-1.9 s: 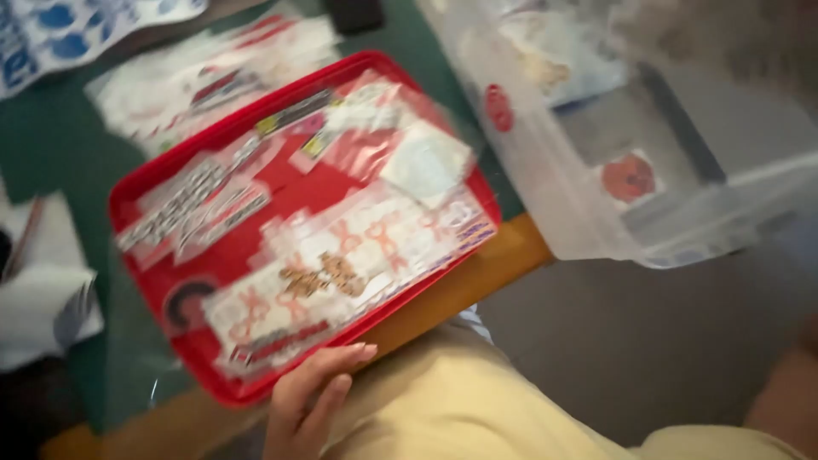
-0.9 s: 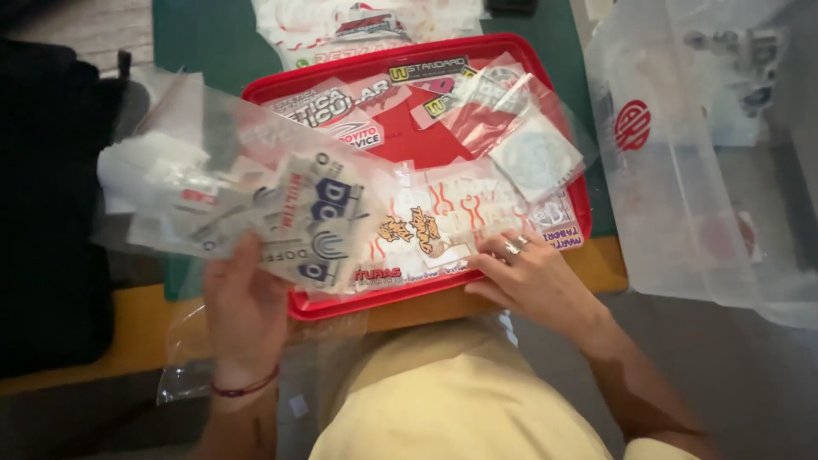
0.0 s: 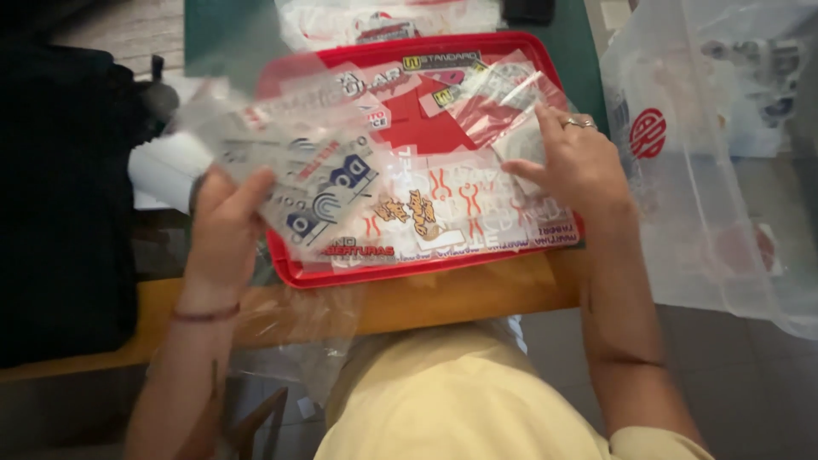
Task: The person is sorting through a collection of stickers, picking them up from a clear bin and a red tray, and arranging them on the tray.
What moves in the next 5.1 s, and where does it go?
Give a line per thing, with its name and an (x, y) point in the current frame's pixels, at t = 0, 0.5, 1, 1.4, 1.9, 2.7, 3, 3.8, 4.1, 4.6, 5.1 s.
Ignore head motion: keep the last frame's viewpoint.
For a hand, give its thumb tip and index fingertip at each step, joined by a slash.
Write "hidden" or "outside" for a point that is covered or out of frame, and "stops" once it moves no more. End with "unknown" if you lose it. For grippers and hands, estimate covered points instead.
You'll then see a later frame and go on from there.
clear bag of blue DOFFO stickers: (297, 166) (353, 190) stops
stack of round green logo stickers: (527, 151) (527, 151) (543, 158) (553, 149) (483, 126) (443, 148) (437, 157) (411, 142) (423, 153) (433, 164) (512, 104)
small clear plastic sleeve: (509, 118) (509, 118) (527, 129) (538, 115) (488, 101) (485, 114) (477, 125) (461, 121) (475, 138) (493, 159) hidden
left hand: (270, 166)/(265, 133) (304, 163)/(261, 113) (454, 135)/(453, 90) (450, 150)/(457, 133) (459, 157)/(458, 127) (418, 134)/(418, 119) (422, 137)/(422, 118) (390, 119)/(378, 92) (402, 124)/(392, 91) (415, 127)/(409, 95) (389, 119)/(395, 99)
right hand: (505, 167)/(539, 112) (525, 148)/(535, 139) (571, 114)/(587, 109) (589, 89)/(593, 90) (532, 81)/(541, 83) (562, 66)/(563, 76) (528, 85)/(539, 88) (541, 88)/(540, 96) (497, 139)/(481, 134) (468, 170)/(458, 164) (533, 94)/(537, 102)

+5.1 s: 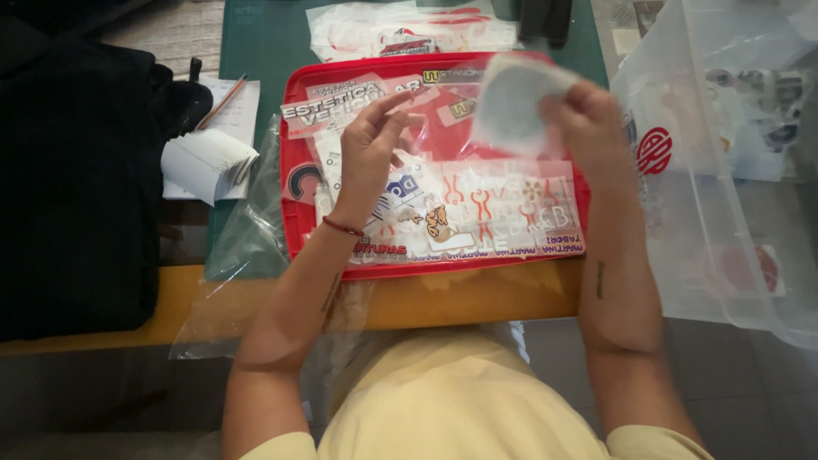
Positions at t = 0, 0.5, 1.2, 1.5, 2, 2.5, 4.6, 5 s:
stack of round green logo stickers: (521, 106) (536, 75) (434, 137) (441, 145) (433, 138) (396, 114) (413, 115) (451, 131)
round green logo sticker: hidden hidden hidden hidden (484, 114) (487, 127) (476, 172) (476, 172)
left hand: (404, 114)/(411, 95) (401, 136)/(404, 91) (439, 132)/(441, 119) (448, 142)/(450, 133) (433, 136)/(442, 131) (394, 109)/(398, 102) (412, 109)/(412, 106) (443, 121)/(454, 122)
right hand: (542, 101)/(546, 109) (572, 80)/(568, 86) (520, 106)/(518, 81) (494, 123)/(492, 120) (534, 94)/(533, 99) (541, 103)/(538, 108) (234, 48)/(170, 157) (498, 102)/(480, 114)

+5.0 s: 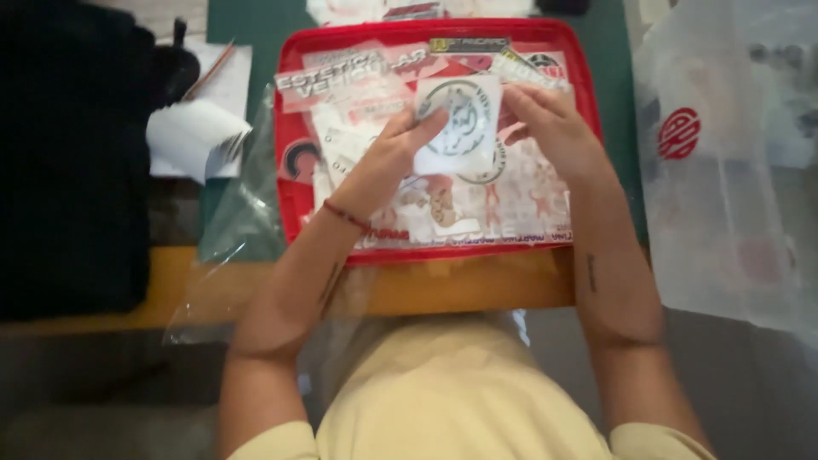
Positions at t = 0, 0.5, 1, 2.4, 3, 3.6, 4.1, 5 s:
stack of round green logo stickers: (456, 121) (454, 132) (449, 131) (414, 100) (412, 99) (442, 123) (436, 116) (406, 94)
round green logo sticker: hidden hidden (476, 127) (483, 169) (477, 167) stops
round green logo sticker: hidden hidden hidden hidden hidden hidden (485, 123) (512, 108)
left hand: (449, 112)/(459, 112) (465, 138)/(460, 122) (464, 140)/(459, 135) (419, 110)/(417, 98) (420, 111)/(415, 96) (445, 132)/(453, 121) (440, 125)/(447, 110) (414, 107)/(413, 101)
right hand: (506, 91)/(485, 102) (490, 113)/(486, 121) (501, 105)/(497, 109) (503, 133)/(494, 135) (494, 128)/(494, 127) (493, 111)/(483, 120) (509, 102)/(506, 112) (535, 88)/(530, 91)

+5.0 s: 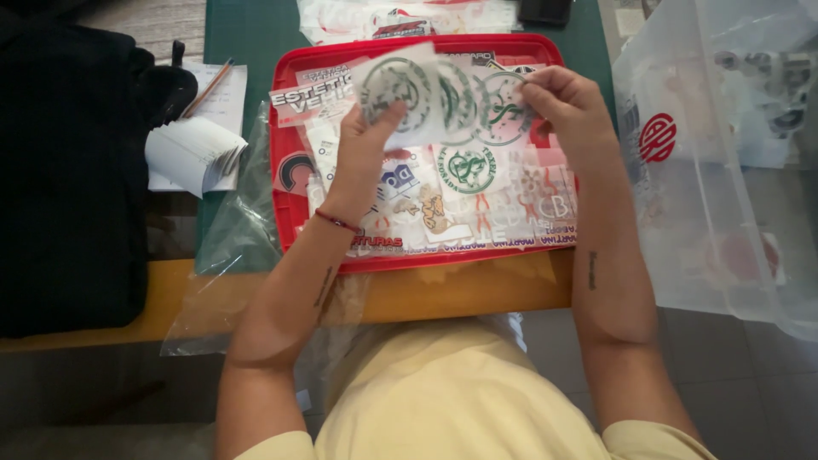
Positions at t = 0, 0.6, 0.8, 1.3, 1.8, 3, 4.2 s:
round green logo sticker: (502, 109) (474, 154) (471, 158) (475, 154) (468, 166) hidden hidden
left hand: (405, 107)/(405, 101) (391, 97)/(391, 85) (393, 98)/(392, 85) (393, 99)/(392, 86) (404, 107)/(405, 93) (401, 104)/(402, 90) (404, 98)/(398, 94)
right hand: (524, 89)/(519, 93) (490, 134)/(488, 132) (486, 139)/(485, 135) (495, 133)/(489, 131) (505, 102)/(489, 99) (491, 139)/(493, 144) (496, 141)/(494, 144)

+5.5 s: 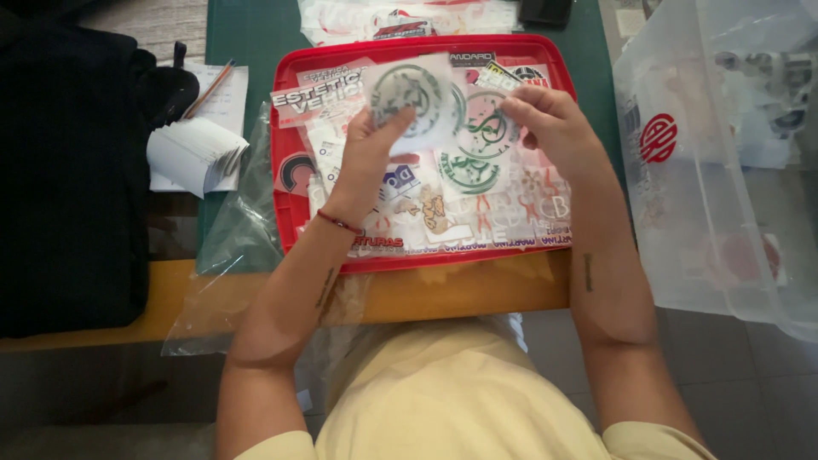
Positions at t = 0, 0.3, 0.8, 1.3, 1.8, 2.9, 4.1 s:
stack of round green logo stickers: (409, 102) (395, 92) (400, 98) (416, 107) (394, 92) (389, 92) (400, 96)
round green logo sticker: (486, 124) (481, 153) (468, 163) (468, 166) hidden hidden hidden
round green logo sticker: hidden hidden hidden (469, 119) (475, 147) (469, 163) hidden
round green logo sticker: hidden hidden hidden hidden hidden (499, 114) (470, 162)
left hand: (414, 113)/(414, 104) (401, 98)/(396, 90) (407, 99)/(403, 98) (421, 112)/(416, 105) (398, 102)/(396, 86) (394, 100)/(392, 85) (404, 106)/(402, 92)
right hand: (503, 105)/(504, 122) (490, 129)/(484, 119) (472, 140)/(483, 128) (484, 111)/(481, 118) (496, 129)/(497, 126) (525, 97)/(522, 97) (485, 105)/(477, 107)

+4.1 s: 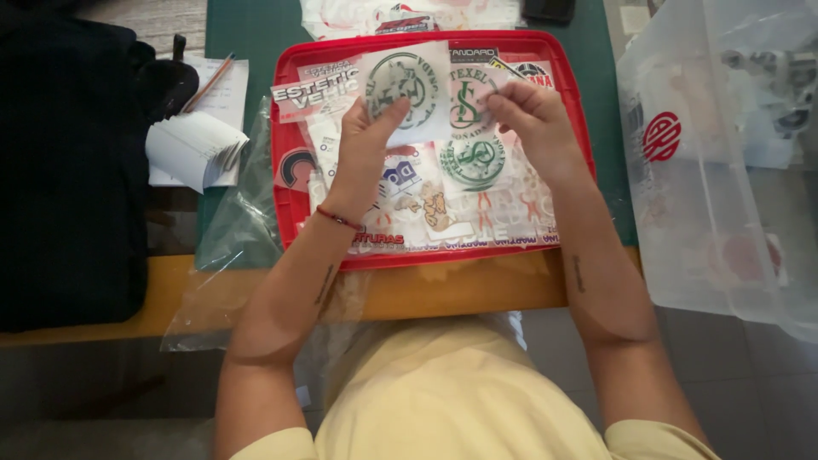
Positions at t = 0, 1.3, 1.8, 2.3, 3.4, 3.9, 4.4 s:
stack of round green logo stickers: (403, 92) (414, 98) (425, 106) (418, 102) (370, 76) (367, 73) (385, 80)
round green logo sticker: (469, 101) (472, 160) (472, 160) (472, 160) (472, 160) hidden hidden
round green logo sticker: hidden hidden (477, 112) (478, 111) (518, 121) (466, 157) (473, 154)
left hand: (407, 102)/(404, 88) (415, 103)/(412, 98) (428, 118)/(432, 104) (421, 113)/(426, 99) (376, 87)/(369, 72) (373, 84)/(366, 68) (391, 91)/(386, 77)
right hand: (488, 102)/(480, 104) (473, 107)/(452, 106) (475, 113)/(472, 104) (483, 111)/(490, 110) (531, 89)/(517, 89) (466, 154)/(449, 107) outside

